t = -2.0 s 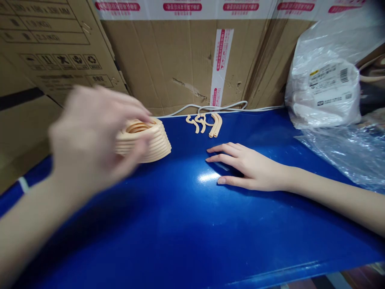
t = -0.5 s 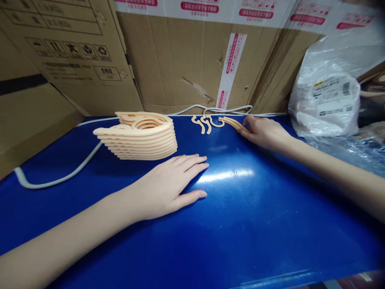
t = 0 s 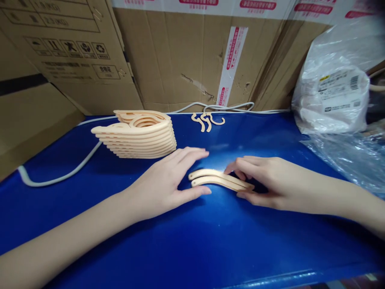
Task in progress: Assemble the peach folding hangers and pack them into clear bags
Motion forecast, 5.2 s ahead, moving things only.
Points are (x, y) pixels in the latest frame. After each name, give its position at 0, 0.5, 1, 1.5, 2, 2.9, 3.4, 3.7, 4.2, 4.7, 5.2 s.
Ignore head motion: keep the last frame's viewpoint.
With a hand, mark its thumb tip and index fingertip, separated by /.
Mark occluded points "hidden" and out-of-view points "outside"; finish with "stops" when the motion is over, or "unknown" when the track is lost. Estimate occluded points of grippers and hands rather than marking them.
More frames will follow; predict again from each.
peach curved hanger arm: (220, 182) (219, 184) (222, 188) (221, 190) stops
peach curved hanger arm: (219, 174) (220, 177) (221, 181) stops
peach hanger hook: (215, 123) (215, 123) (215, 122) (216, 152) (227, 162) (228, 166) stops
left hand: (210, 190)/(209, 158) (203, 185)/(200, 184) (206, 189)/(198, 184) (204, 190)/(196, 186) (201, 189)/(188, 192) (217, 204)/(190, 186) (220, 208)/(191, 187) (217, 203)/(192, 183) (211, 190)/(195, 181) (209, 186)/(193, 181) (206, 183)/(191, 179)
right hand: (242, 193)/(234, 187) (237, 191)/(229, 183) (223, 124)/(221, 122) (223, 157)/(227, 161) (236, 171)/(243, 173) (198, 128)/(198, 121) (200, 115)/(187, 114) (199, 118)/(188, 118) (197, 115)/(187, 117) (201, 120)/(191, 117) (203, 123)/(199, 123)

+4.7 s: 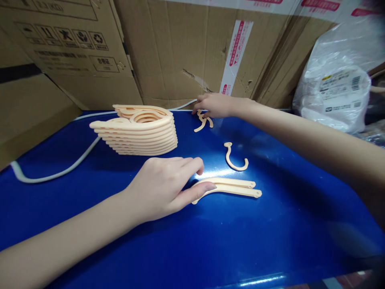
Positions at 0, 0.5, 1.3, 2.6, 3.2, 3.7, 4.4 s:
peach curved hanger arm: (226, 189) (226, 189) (226, 189) (226, 189) (230, 185) (229, 185) (185, 162)
peach hanger hook: (231, 165) (231, 165) (231, 165) (231, 165) (238, 162) (244, 140) (251, 131)
small peach notched hanger end piece: (202, 123) (199, 126) (202, 137) (208, 150) stops
small peach notched hanger end piece: (209, 120) (210, 124) (205, 155) stops
left hand: (214, 184)/(196, 178) (211, 180)/(194, 176) (193, 160)/(189, 165) (205, 174)/(201, 172) (211, 184)/(207, 186) (212, 180)/(206, 182) (193, 139)/(189, 167)
right hand: (202, 117)/(193, 114) (205, 120)/(201, 120) (213, 133)/(212, 134) (237, 149)/(232, 150) (242, 149)/(236, 149) (235, 148)/(234, 148) (239, 147)/(239, 151)

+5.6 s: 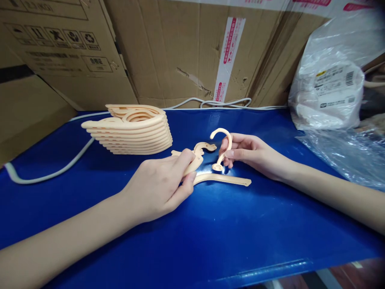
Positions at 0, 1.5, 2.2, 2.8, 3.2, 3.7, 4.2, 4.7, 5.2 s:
peach curved hanger arm: (190, 168) (176, 165) (178, 168) (179, 168) (181, 169) (180, 168) (179, 183) (167, 198) (166, 197)
peach hanger hook: (228, 143) (228, 145) (230, 144) (232, 145) (231, 148) (230, 148) (213, 138) (205, 146) (205, 147)
left hand: (191, 171)/(191, 173) (200, 177)/(210, 164) (198, 176)/(207, 166) (200, 176)/(210, 165) (204, 179)/(213, 165) (198, 176)/(210, 169) (197, 179)/(209, 168) (210, 170)/(202, 171) (210, 165)/(205, 165)
right hand: (221, 156)/(222, 151) (221, 160)/(225, 152) (224, 156)/(212, 125) (225, 156)/(212, 124) (226, 160)/(211, 128) (224, 162)/(209, 130) (213, 195)/(208, 177) (223, 176)/(216, 182) (219, 187)/(213, 179)

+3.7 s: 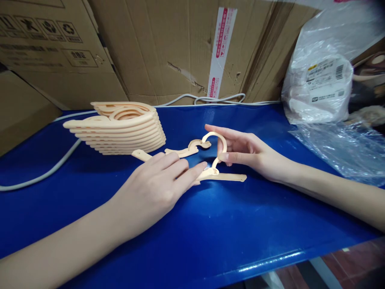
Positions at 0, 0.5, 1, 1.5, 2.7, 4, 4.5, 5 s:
peach curved hanger arm: (171, 167) (171, 183) (158, 199) (156, 199) (156, 209) (165, 203) (178, 193) (139, 179)
peach curved hanger arm: (219, 177) (213, 176) (211, 179) (213, 176) (207, 180) (207, 179) (214, 176) (221, 162)
peach hanger hook: (223, 144) (205, 134) (197, 143) (197, 145) (198, 151) (202, 145) (205, 148) (217, 163)
left hand: (191, 174)/(203, 166) (189, 178)/(201, 165) (203, 168)/(195, 169) (202, 162)/(198, 163) (205, 173)/(194, 175) (205, 171)/(195, 172) (202, 173)/(197, 181) (203, 192)/(192, 189)
right hand: (217, 158)/(202, 127) (207, 193)/(201, 175) (216, 174)/(210, 180) (212, 184)/(206, 177) (208, 185)/(204, 175) (210, 185)/(207, 177) (209, 184)/(218, 175) (207, 194)/(207, 154)

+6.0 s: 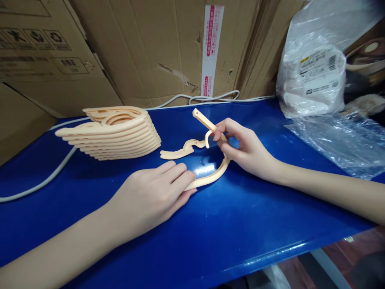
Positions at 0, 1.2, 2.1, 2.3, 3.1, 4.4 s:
peach curved hanger arm: (202, 181) (211, 173) (200, 184) (200, 182) (204, 174) (202, 175)
peach curved hanger arm: (212, 127) (208, 142) (215, 129) (217, 134) stops
peach hanger hook: (212, 134) (209, 151) (208, 137) (209, 144) (212, 146) (212, 147)
small peach notched hanger end piece: (184, 149) (179, 151) (171, 155) stops
small peach notched hanger end piece: (181, 154) (176, 158) (172, 161) (173, 165) (184, 172) (182, 178)
left hand: (192, 185)/(188, 184) (169, 162)/(177, 153) (165, 160)/(170, 162) (183, 168)/(175, 162) (181, 176)/(183, 178) (189, 180)/(172, 187)
right hand: (221, 144)/(217, 143) (220, 142)/(213, 148) (204, 187)/(203, 180) (204, 185)/(204, 178) (205, 182)/(202, 169) (205, 180)/(199, 169)

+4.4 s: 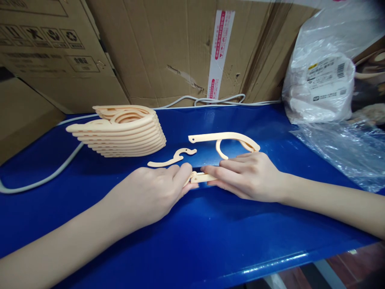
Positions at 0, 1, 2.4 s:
peach curved hanger arm: (224, 136) (219, 144) (215, 141)
small peach notched hanger end piece: (189, 178) (190, 181) (184, 188)

